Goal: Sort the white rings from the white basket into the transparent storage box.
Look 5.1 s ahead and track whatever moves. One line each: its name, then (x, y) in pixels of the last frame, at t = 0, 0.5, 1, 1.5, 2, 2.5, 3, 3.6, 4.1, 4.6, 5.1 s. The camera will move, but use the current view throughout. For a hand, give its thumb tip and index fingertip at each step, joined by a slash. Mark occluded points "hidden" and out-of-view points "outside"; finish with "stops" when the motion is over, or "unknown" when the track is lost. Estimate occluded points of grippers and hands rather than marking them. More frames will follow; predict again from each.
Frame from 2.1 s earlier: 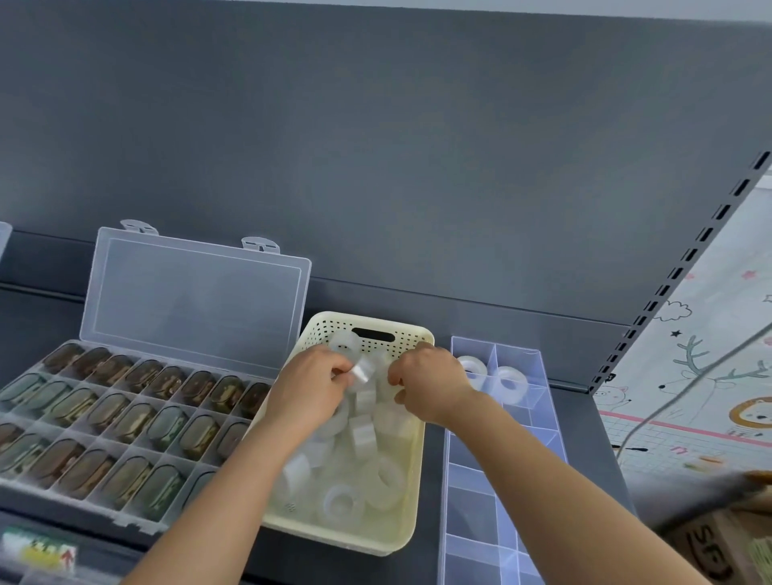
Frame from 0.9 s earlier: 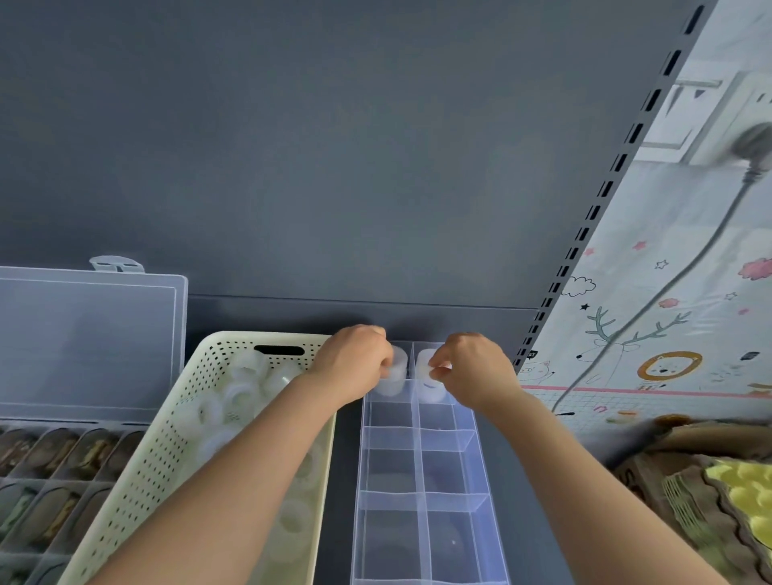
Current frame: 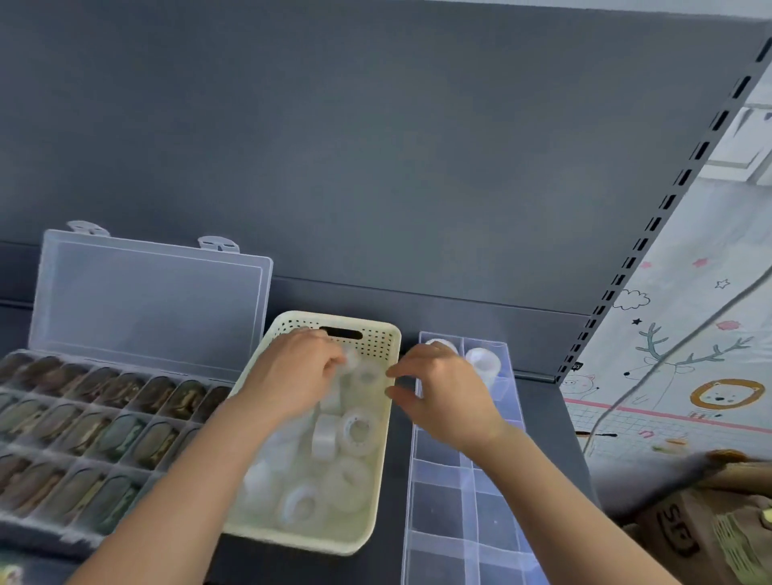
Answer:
white translucent ring: hidden hidden hidden (343, 407) (448, 379) (443, 405) (435, 405) stops
white translucent ring: hidden hidden hidden (402, 361) (488, 386) (482, 412) stops
white translucent ring: hidden hidden hidden hidden hidden hidden hidden hidden (303, 397) (433, 366) (445, 391)
white translucent ring: hidden hidden hidden hidden hidden hidden hidden hidden (337, 365) (459, 358) (485, 396)
left hand: (332, 358)/(345, 361) (338, 446)/(327, 395) (352, 417)/(346, 384) (338, 414)/(336, 407) (447, 372)/(446, 369) (428, 384)/(423, 399) (412, 363)/(404, 380) (305, 413)/(276, 426) (296, 391)/(282, 410) (421, 364)/(414, 375) (426, 394)/(416, 399)
right hand: (387, 385)/(384, 373) (348, 430)/(352, 412) (369, 397)/(364, 394) (417, 363)/(413, 353) (496, 384)/(487, 376) (479, 399)/(482, 395) (450, 379)/(444, 381) (331, 379)/(347, 373) (333, 374)/(334, 365) (470, 364)/(472, 368) (491, 394)/(482, 387)

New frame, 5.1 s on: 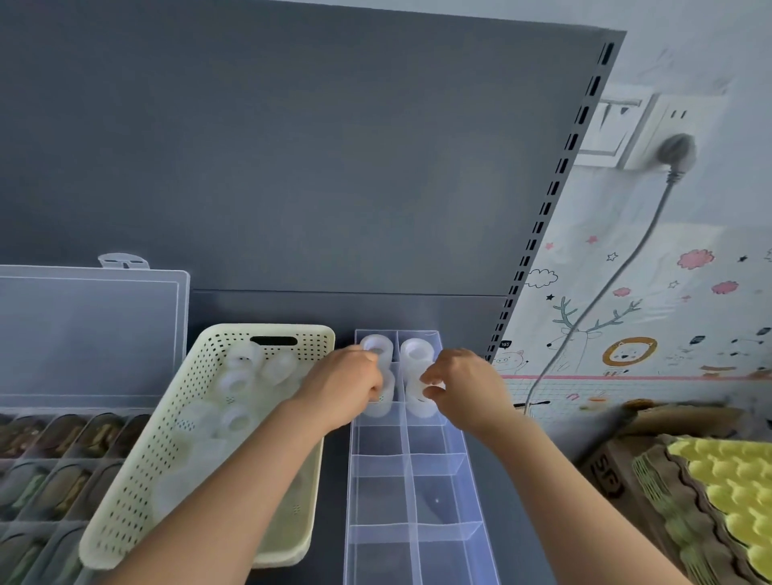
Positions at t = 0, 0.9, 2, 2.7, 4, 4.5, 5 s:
white translucent ring: hidden hidden (353, 389) (386, 448) (375, 455) stops
white translucent ring: hidden hidden (380, 389) (424, 445) (424, 455) stops
white translucent ring: hidden hidden hidden hidden hidden (302, 372) (384, 423)
white translucent ring: hidden hidden hidden hidden hidden (317, 416) (420, 424)
left hand: (365, 390)/(355, 396) (227, 447)/(239, 430) (349, 401)/(344, 401) (359, 432)/(350, 446) (207, 468)/(212, 457) (291, 378)/(295, 377) (381, 413)/(384, 415)
right hand: (425, 381)/(417, 376) (272, 469)/(272, 447) (392, 397)/(393, 389) (423, 434)/(420, 435) (243, 523)/(228, 512) (336, 422)/(329, 408) (428, 425)/(421, 415)

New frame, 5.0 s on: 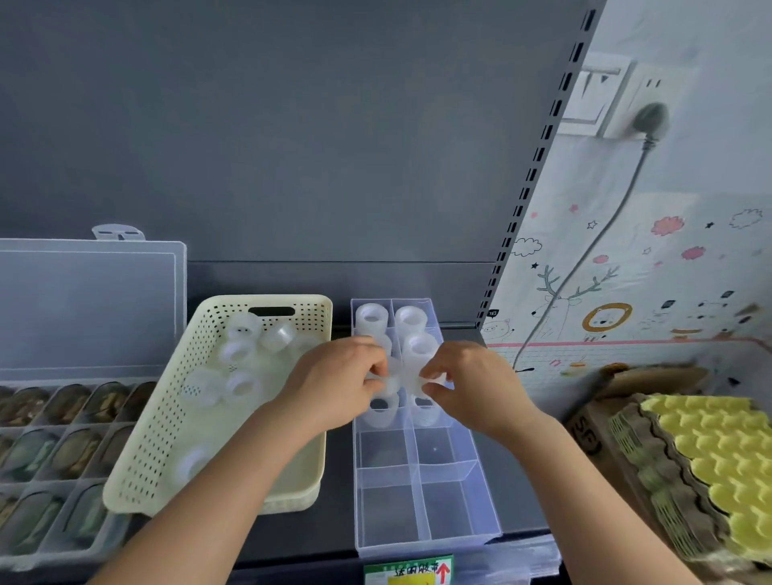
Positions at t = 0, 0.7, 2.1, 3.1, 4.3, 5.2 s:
white translucent ring: (419, 376) (427, 390) stops
white translucent ring: hidden hidden (240, 413) (388, 444) (382, 459) (382, 459)
white translucent ring: (203, 387) (203, 387) (203, 387) (203, 387) hidden (255, 384)
white translucent ring: (242, 388) (242, 388) (242, 388) (242, 388) hidden (292, 360)
left hand: (381, 369)/(384, 371) (369, 373)/(371, 380) (230, 412)/(227, 422) (365, 434)/(359, 446) (206, 383)/(222, 361) (251, 392)/(255, 377)
right hand: (425, 378)/(418, 371) (405, 375)/(406, 387) (280, 384)/(248, 344) (439, 438)/(407, 413) (285, 388)/(277, 367) (308, 375)/(302, 362)

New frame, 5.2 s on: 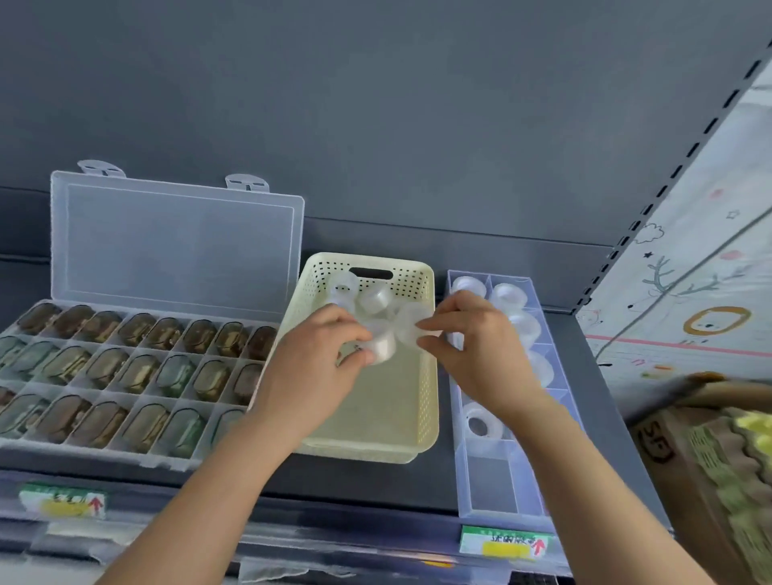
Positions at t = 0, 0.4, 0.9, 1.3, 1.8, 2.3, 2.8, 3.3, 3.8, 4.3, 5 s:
white translucent ring: (376, 341) (498, 403) (497, 415) (490, 412) stops
white translucent ring: (413, 323) (541, 392) (549, 424) stops
white translucent ring: (338, 308) (338, 308) (338, 308) (338, 308) (360, 319) (388, 332) (423, 349) (509, 476) (502, 487) (492, 486) (492, 486)
white translucent ring: (375, 298) (375, 298) (375, 298) (375, 298) (375, 298) (412, 311) (465, 330) (574, 485) (549, 493) (556, 496) (556, 496)
left hand: (371, 349)/(374, 335) (485, 405)/(491, 394) (487, 408)/(480, 418) (466, 414)/(472, 424) (337, 335)/(342, 326) (328, 318)/(332, 316) (416, 363)/(418, 357) (506, 480)/(503, 487) (480, 475)/(475, 501) (486, 426)/(475, 434) (330, 313)/(340, 302)
right hand: (421, 340)/(417, 326) (552, 407)/(542, 392) (551, 419)/(535, 411) (548, 412)/(555, 433) (409, 326)/(400, 307) (381, 297)/(377, 296) (473, 342)/(467, 330) (586, 488)/(574, 478) (551, 485)/(559, 490) (522, 428)/(511, 421) (400, 313)/(406, 310)

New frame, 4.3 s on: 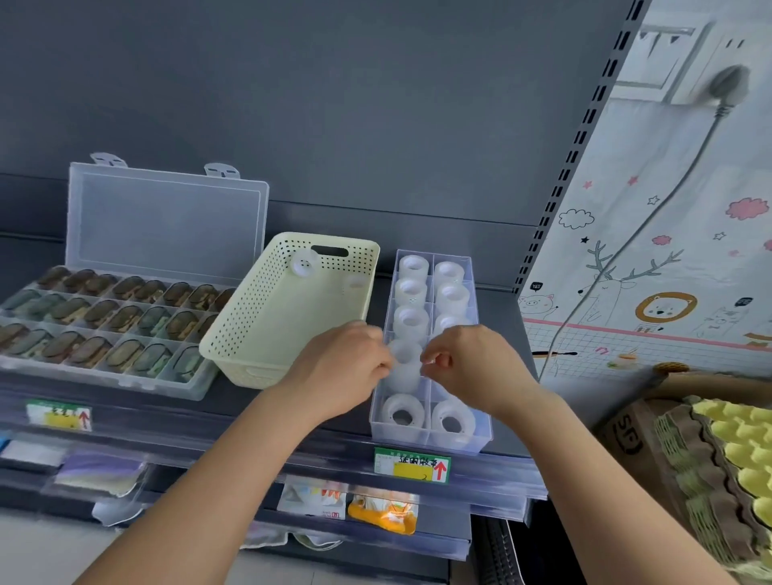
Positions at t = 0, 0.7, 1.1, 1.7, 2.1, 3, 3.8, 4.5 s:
white translucent ring: (304, 262) (304, 262) (329, 274) (348, 303) (409, 386) (407, 402) (405, 402) hidden
white translucent ring: (356, 283) hidden hidden (384, 303) (448, 380) (449, 412) stops
left hand: (390, 358)/(386, 368) (292, 283)/(303, 276) (323, 276)/(313, 283) (339, 319)/(342, 313) (379, 420)/(385, 419) (343, 452)/(361, 440) (355, 417)/(367, 419) (236, 315)/(224, 297)
right hand: (421, 362)/(417, 360) (350, 283)/(357, 281) (349, 278)/(351, 281) (399, 314)/(395, 306) (457, 393)/(454, 380) (450, 408)/(442, 413) (447, 398)/(448, 402) (339, 319)/(361, 318)

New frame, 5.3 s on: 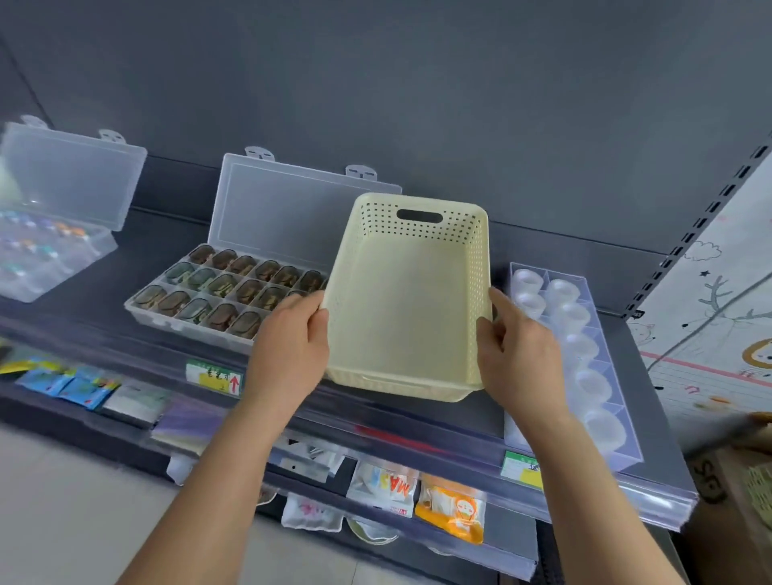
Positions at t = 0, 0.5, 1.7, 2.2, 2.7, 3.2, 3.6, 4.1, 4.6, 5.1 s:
white perforated basket: (408, 298) (180, 317) outside outside outside outside outside outside outside outside
left hand: (320, 304)/(336, 290) (49, 362)/(81, 337) outside outside outside outside outside outside outside outside
right hand: (493, 324)/(483, 323) (280, 310)/(271, 313) outside outside outside outside outside outside outside outside

